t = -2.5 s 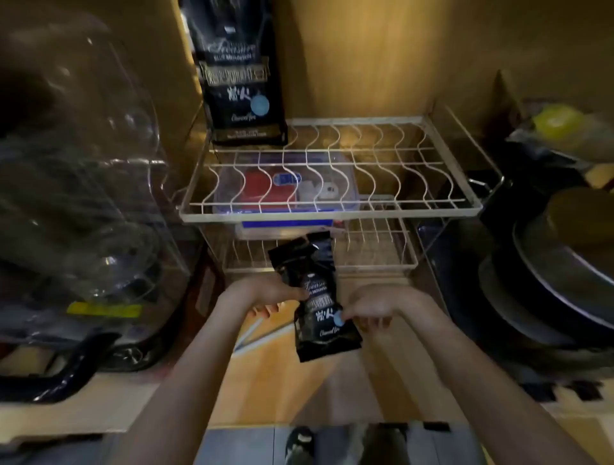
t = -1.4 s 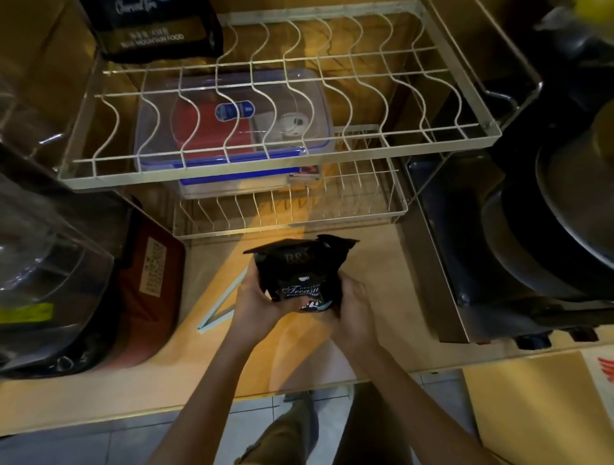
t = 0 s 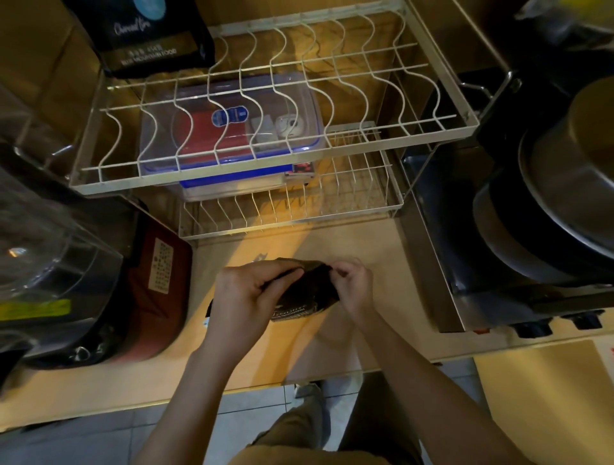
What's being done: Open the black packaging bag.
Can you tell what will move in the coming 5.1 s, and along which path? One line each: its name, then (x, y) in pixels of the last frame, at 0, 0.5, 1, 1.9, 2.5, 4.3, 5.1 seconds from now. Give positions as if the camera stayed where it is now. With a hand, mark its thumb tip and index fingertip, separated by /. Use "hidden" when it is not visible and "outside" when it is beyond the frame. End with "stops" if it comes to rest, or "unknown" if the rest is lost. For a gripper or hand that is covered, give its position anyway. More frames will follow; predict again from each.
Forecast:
black coffee bean bag: (302, 290) (297, 285) (316, 287) (315, 281) (310, 287) (338, 250) (319, 274)
left hand: (298, 271)/(307, 255) (287, 248)/(294, 252) (326, 255)/(330, 254) (327, 237)/(321, 254) (339, 244)/(336, 252) (298, 279)/(290, 276) (290, 299)/(270, 277)
right hand: (333, 273)/(326, 268) (339, 304)/(331, 291) (343, 309)/(343, 310) (348, 302)/(340, 296) (329, 302)/(337, 251) (309, 306)/(292, 286) (313, 263)/(305, 262)

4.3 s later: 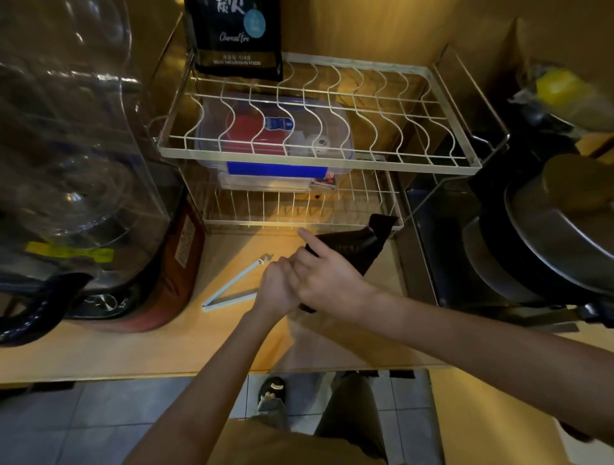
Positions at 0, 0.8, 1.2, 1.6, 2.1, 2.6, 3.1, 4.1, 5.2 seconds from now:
black coffee bean bag: (353, 251) (335, 269) (338, 270) (335, 271) (341, 277) (335, 276) (336, 280) (344, 293) (344, 292)
left hand: (314, 272)/(305, 269) (303, 289)/(287, 268) (299, 301)/(285, 283) (292, 305)/(281, 303) (288, 306)/(273, 307) (308, 311)/(285, 302) (289, 308)/(274, 309) (322, 320)/(299, 286) (330, 321)/(310, 276)
right hand: (321, 296)/(309, 276) (333, 257)/(327, 255) (330, 258)/(325, 253) (324, 250)/(328, 252) (317, 253)/(322, 254) (314, 256)/(317, 257) (308, 258)/(313, 262) (322, 259)/(315, 251) (317, 272)/(320, 261)

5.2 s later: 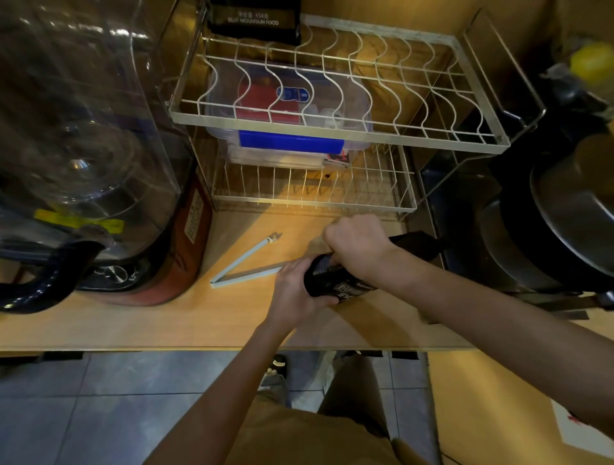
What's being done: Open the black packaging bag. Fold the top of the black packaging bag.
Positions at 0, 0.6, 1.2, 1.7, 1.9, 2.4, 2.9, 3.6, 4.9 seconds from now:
black coffee bean bag: (357, 271) (361, 270) (353, 266) (352, 265) (349, 261) (342, 253) (319, 247) (329, 239) (329, 256)
left hand: (341, 300)/(321, 255) (340, 298)/(324, 257) (334, 302)/(317, 256) (341, 272)/(329, 252) (333, 253)/(332, 249) (320, 239)/(324, 243) (302, 238)/(298, 228) (312, 219)/(318, 211) (313, 228)/(316, 222)
right hand: (331, 250)/(333, 239) (356, 239)/(363, 230) (365, 243)/(360, 234) (346, 229)/(342, 224) (344, 228)/(338, 221) (366, 264)/(364, 241) (348, 260)/(349, 220) (349, 237)/(348, 230) (359, 239)/(359, 225)

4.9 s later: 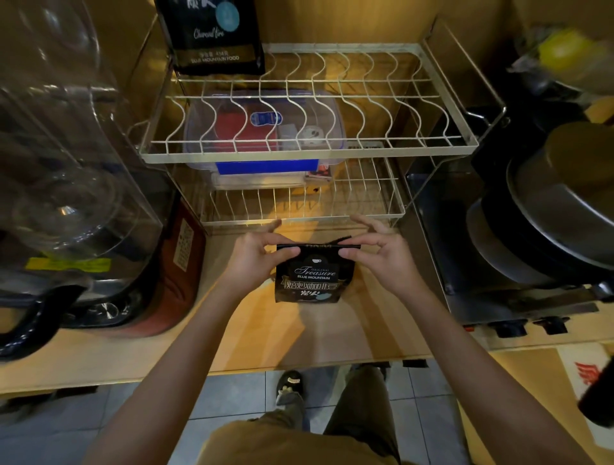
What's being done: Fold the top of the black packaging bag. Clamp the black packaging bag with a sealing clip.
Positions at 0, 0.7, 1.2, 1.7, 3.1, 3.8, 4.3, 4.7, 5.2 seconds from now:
black coffee bean bag: (314, 272) (314, 285) (313, 285) (315, 289) (315, 294) stops
light blue sealing clip: hidden hidden (242, 282) (273, 245) (327, 264) (346, 259) (342, 263) (334, 262) (322, 269)
left hand: (295, 246)/(298, 239) (282, 248)/(289, 239) (224, 313)/(225, 298) (252, 269)/(258, 257) (293, 265)/(300, 245) (333, 262)/(337, 249) (332, 263)/(334, 253) (329, 261)/(328, 254) (309, 293)/(300, 225)
right hand: (342, 252)/(340, 238) (335, 249)/(335, 247) (337, 249)/(335, 245) (339, 254)/(337, 246) (344, 274)/(341, 254) (346, 269)/(341, 251) (347, 264)/(350, 254) (344, 263)/(348, 261) (326, 328)/(325, 290)

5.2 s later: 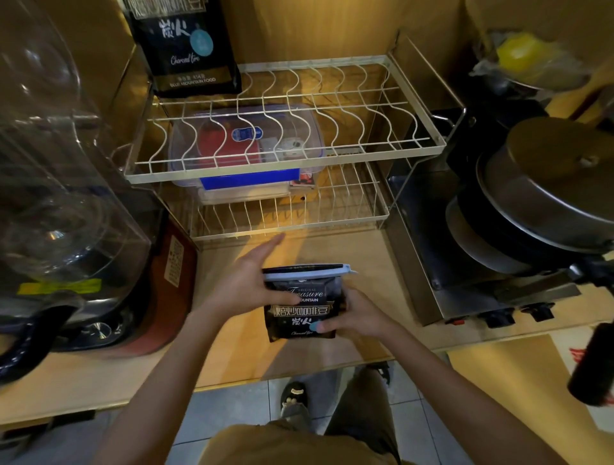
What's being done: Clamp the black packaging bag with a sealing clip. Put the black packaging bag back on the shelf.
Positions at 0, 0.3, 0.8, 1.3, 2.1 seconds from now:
black coffee bean bag: (304, 303) (302, 301) (299, 245) outside outside
light blue sealing clip: (307, 273) (306, 269) (306, 198) outside outside
left hand: (299, 298)/(286, 233) (291, 349)/(283, 301) (284, 299)/(274, 256) (267, 67)/outside (268, 47)/outside
right hand: (320, 332)/(316, 295) (322, 339)/(320, 294) (328, 288)/(320, 244) (333, 58)/outside (306, 52)/(315, 6)

